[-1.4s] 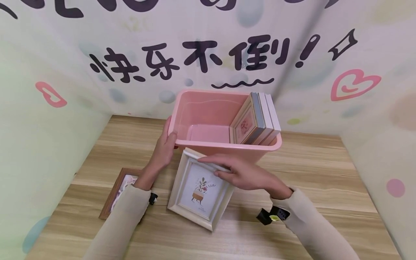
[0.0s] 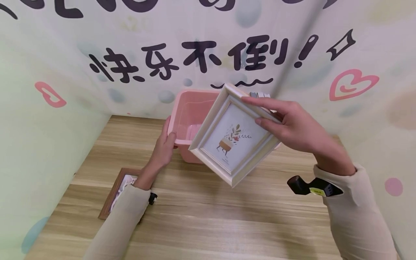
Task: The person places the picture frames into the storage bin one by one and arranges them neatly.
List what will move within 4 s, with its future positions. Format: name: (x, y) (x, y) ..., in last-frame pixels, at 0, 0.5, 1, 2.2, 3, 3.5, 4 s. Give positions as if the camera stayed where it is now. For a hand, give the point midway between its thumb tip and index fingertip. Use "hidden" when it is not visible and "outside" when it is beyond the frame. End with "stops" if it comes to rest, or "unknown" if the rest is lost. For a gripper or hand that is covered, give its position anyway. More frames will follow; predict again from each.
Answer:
cream picture frame with plant print: (234, 136) (240, 111) (241, 94) (236, 116) (235, 119) (235, 121) (239, 123)
right hand: (249, 112) (254, 88) (256, 71) (238, 104) (237, 106) (239, 108) (258, 113)

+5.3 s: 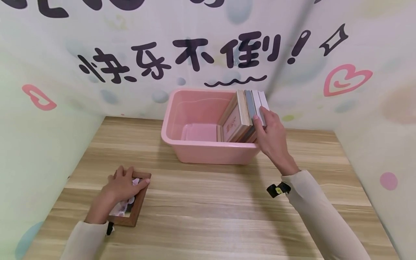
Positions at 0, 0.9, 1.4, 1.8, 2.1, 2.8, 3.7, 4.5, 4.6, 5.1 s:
small brown wooden picture frame: (128, 199) (132, 190) (132, 154) (148, 129) (164, 117) (201, 101) (218, 97) (235, 93) (235, 96) (229, 112)
left hand: (141, 174) (144, 169) (144, 133) (161, 109) (175, 100) (210, 88) (227, 89) (243, 84) (242, 88) (234, 106)

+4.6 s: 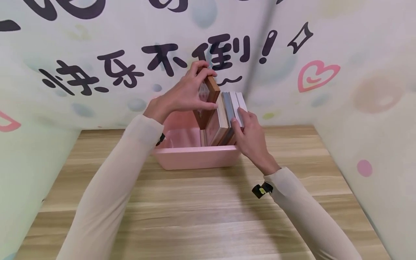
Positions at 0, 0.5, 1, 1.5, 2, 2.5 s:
small brown wooden picture frame: (207, 100) (205, 116) (206, 125) stops
left hand: (216, 91) (211, 109) (212, 123) (214, 123) (212, 114) (207, 78)

